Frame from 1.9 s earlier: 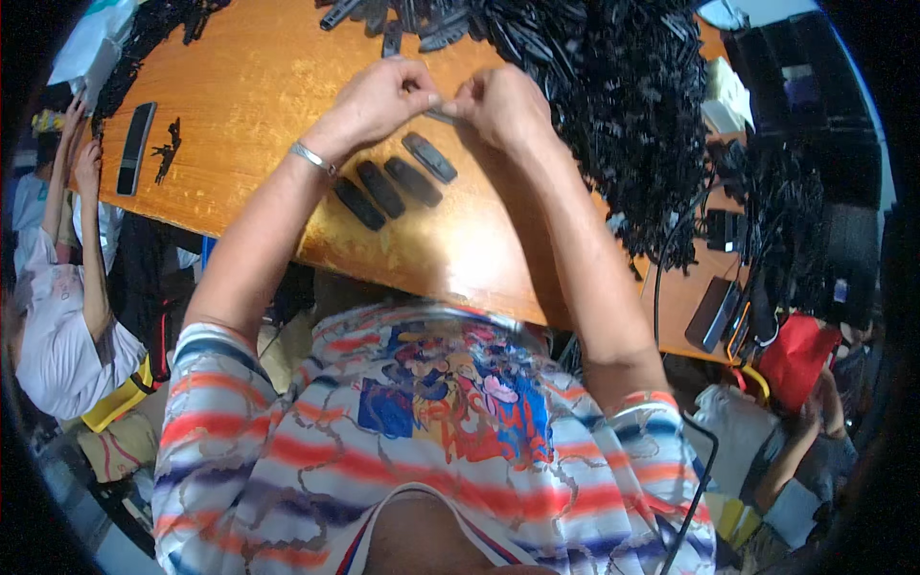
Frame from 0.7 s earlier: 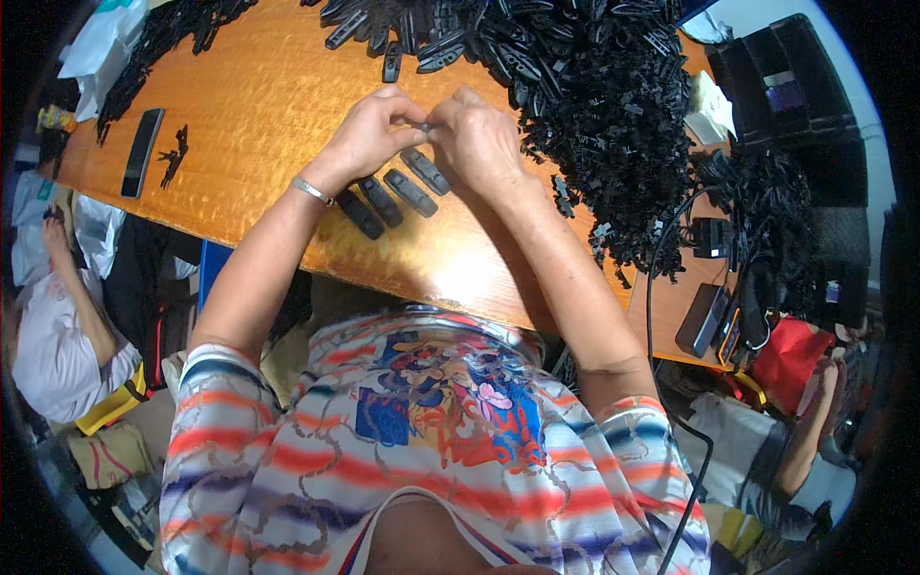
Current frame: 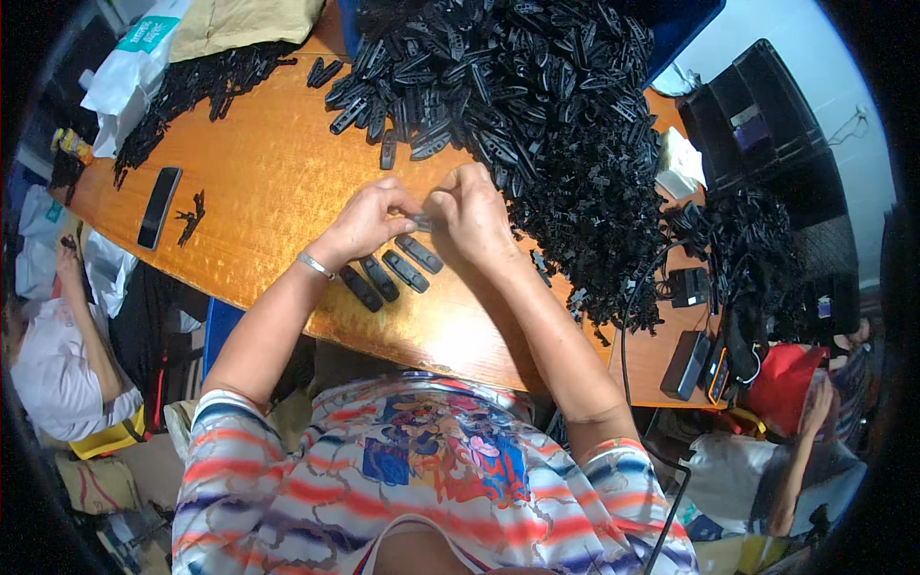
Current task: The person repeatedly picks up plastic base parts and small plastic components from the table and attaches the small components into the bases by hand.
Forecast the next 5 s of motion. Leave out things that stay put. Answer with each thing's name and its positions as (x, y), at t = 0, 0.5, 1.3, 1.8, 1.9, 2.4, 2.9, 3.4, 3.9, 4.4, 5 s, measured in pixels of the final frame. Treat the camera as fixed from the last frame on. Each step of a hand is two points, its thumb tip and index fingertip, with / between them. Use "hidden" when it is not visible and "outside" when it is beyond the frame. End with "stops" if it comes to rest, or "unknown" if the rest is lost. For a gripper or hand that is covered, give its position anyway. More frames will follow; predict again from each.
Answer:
black oblong plastic base: (423, 221) (444, 218) (423, 226) (425, 229) (428, 233) (412, 250) stops
black oblong plastic base: (388, 148) (388, 148) (388, 148) (388, 148) (388, 148) (388, 148) (393, 148) (426, 203) (430, 203) (425, 212) (437, 226)
small black plastic component: hidden hidden hidden hidden hidden hidden (461, 222) (448, 209) (444, 202) hidden hidden
left hand: (412, 224)/(417, 211) (446, 217)/(441, 208) (415, 228)/(417, 212) (420, 229)/(417, 222) (414, 221)/(408, 217) (393, 220)/(394, 210) (391, 157)/(379, 148) (416, 211)/(414, 195) (420, 213)/(417, 195) (420, 218)/(424, 202) (425, 213)/(416, 212)
right hand: (439, 194)/(452, 185) (449, 196)/(457, 198) (435, 231)/(441, 225) (433, 227)/(441, 226) (429, 224)/(440, 224) (464, 236)/(470, 236) (475, 229)/(479, 222) (454, 216)/(460, 210) (451, 211)/(457, 206) (441, 214)/(444, 211) (437, 224)/(461, 219)

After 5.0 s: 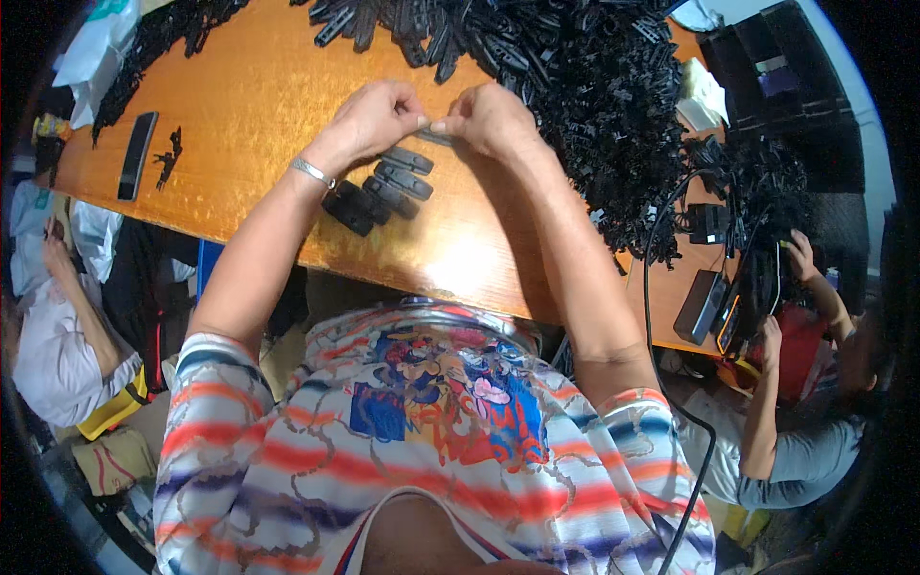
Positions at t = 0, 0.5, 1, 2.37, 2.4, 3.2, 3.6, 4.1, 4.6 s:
black oblong plastic base: (434, 135) (433, 161) (433, 161) (433, 161) (433, 161) (433, 161) (433, 161) hidden hidden
black oblong plastic base: hidden (413, 51) (418, 101) (426, 114) (426, 114) (443, 119) (440, 139) hidden hidden
small black plastic component: hidden (494, 94) (462, 118) (438, 114) (436, 114) hidden hidden hidden hidden
left hand: (421, 121)/(410, 121) (397, 55)/(415, 37) (417, 91)/(419, 83) (417, 120)/(422, 104) (418, 120)/(424, 104) (431, 114)/(426, 115) (437, 116)/(432, 111) (333, 244)/(332, 202) (411, 106)/(404, 79)
right hand: (434, 132)/(462, 127) (496, 102)/(501, 97) (473, 119)/(471, 105) (453, 119)/(456, 109) (452, 119)/(454, 110) (443, 107)/(465, 107) (450, 138)/(466, 137) (533, 168)/(537, 165) (511, 161)/(514, 154)

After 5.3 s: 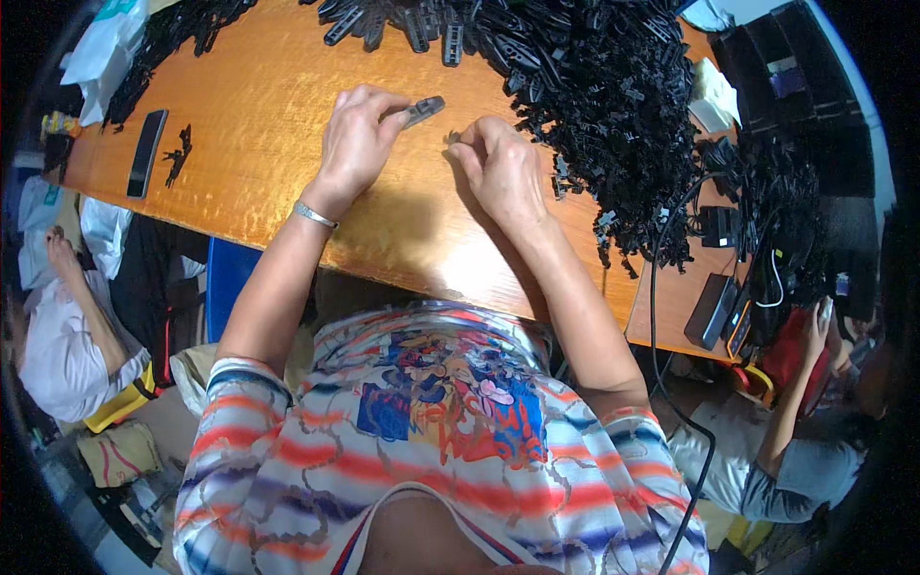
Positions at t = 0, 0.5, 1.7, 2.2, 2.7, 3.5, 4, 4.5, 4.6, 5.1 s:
black oblong plastic base: (420, 111) (417, 117) (433, 132) (444, 173) (440, 195) stops
black oblong plastic base: hidden hidden hidden hidden hidden (469, 91) (442, 126) (441, 144) stops
small black plastic component: (453, 138) (437, 117) hidden hidden hidden hidden hidden hidden hidden hidden
small black plastic component: hidden hidden hidden hidden hidden (515, 120) (491, 163) (455, 150) (450, 145) hidden
left hand: (403, 116)/(402, 100) (407, 129)/(400, 112) (424, 138)/(424, 120) (430, 159)/(423, 152) (429, 172)/(421, 162) (452, 99)/(476, 73) (443, 133)/(450, 107) (430, 150)/(431, 131) stops
right hand: (457, 151)/(473, 146) (443, 122)/(450, 115) (447, 136)/(456, 131) (443, 167)/(463, 163) (456, 193)/(478, 192) (517, 145)/(517, 137) (499, 168)/(502, 159) (455, 165)/(479, 158) (451, 155)/(472, 148) (456, 156)/(462, 148)

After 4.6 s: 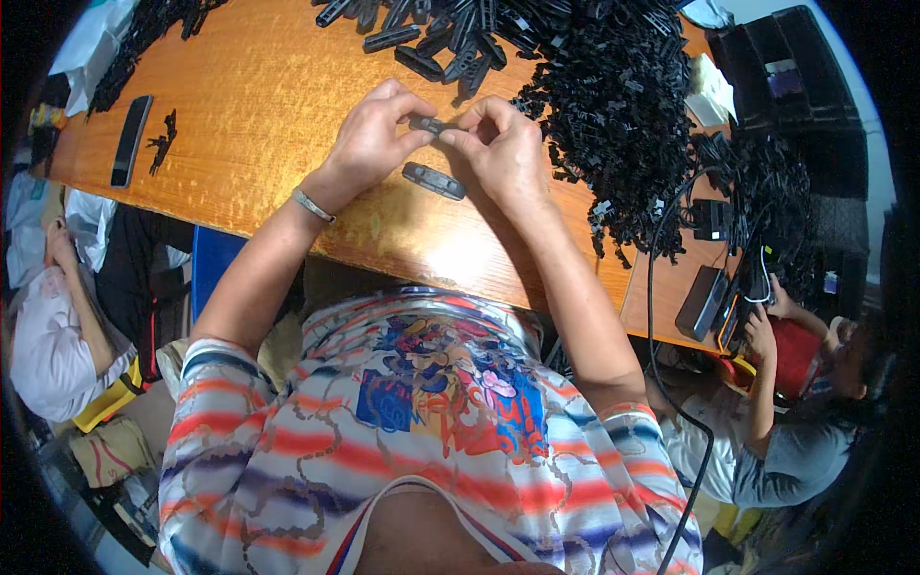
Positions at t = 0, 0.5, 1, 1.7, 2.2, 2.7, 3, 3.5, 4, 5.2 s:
black oblong plastic base: (433, 126) (428, 128) (429, 134) (446, 160) (442, 171) stops
black oblong plastic base: (418, 63) (418, 63) (418, 63) (418, 63) (418, 69) (416, 71) (440, 111) (447, 118) (440, 126) (448, 160)
left hand: (425, 136)/(427, 115) (427, 135)/(426, 114) (431, 142)/(430, 121) (426, 140)/(420, 138) (404, 69)/(403, 64) (406, 83)/(400, 69) (427, 119)/(430, 92) (430, 126)/(428, 111) (431, 131)/(435, 115) (429, 123)/(432, 116)
right hand: (445, 139)/(467, 133) (451, 141)/(456, 133) (449, 142)/(453, 134) (441, 155)/(464, 151) (464, 103)/(462, 95) (474, 113)/(469, 106) (479, 126)/(481, 118) (478, 134)/(482, 127) (462, 131)/(464, 125) (495, 142)/(503, 144)

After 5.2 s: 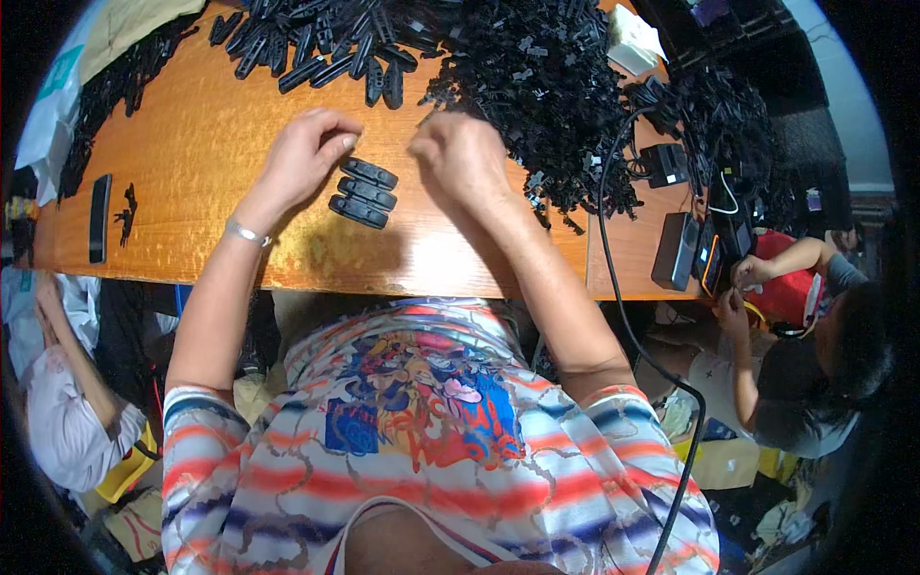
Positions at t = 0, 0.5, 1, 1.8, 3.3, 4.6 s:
black oblong plastic base: (374, 81) (376, 93) (371, 126) (370, 132) (367, 133) (360, 147)
left hand: (350, 145)/(352, 137) (367, 94)/(374, 81) (361, 139)/(355, 128) (352, 139)/(348, 121) (361, 137)/(367, 123) (353, 139)/(348, 131)
right hand: (415, 145)/(424, 145) (411, 122)/(409, 117) (406, 136)/(406, 126) (401, 136)/(419, 125) (413, 133)/(422, 126) (369, 142)/(375, 136)

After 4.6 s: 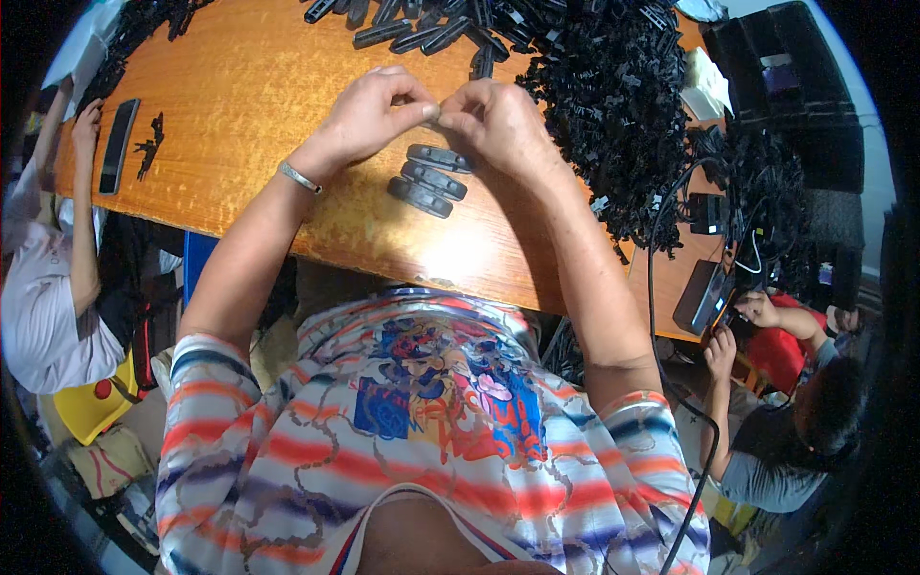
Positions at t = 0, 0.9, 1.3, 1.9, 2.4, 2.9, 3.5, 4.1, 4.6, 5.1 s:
black oblong plastic base: (482, 65) (481, 81) (453, 97) hidden hidden hidden (458, 93) (429, 89) (426, 99) (426, 100)
small black plastic component: hidden (494, 129) (486, 121) (473, 110) (483, 117) (488, 117) (475, 112) (445, 90) hidden hidden
left hand: (428, 114)/(422, 103) (475, 73)/(497, 62) (444, 99)/(454, 83) (465, 111)/(464, 96) (459, 109)/(455, 100) (459, 111)/(457, 111) (452, 108)/(451, 103) (428, 98)/(424, 79) (428, 112)/(426, 94) (429, 113)/(426, 94)
right hand: (446, 122)/(453, 116) (511, 121)/(511, 118) (499, 131)/(506, 122) (475, 121)/(482, 114) (492, 132)/(493, 120) (508, 127)/(501, 109) (490, 124)/(496, 108) (449, 95)/(461, 88) (445, 107)/(452, 98) (447, 107)/(451, 99)

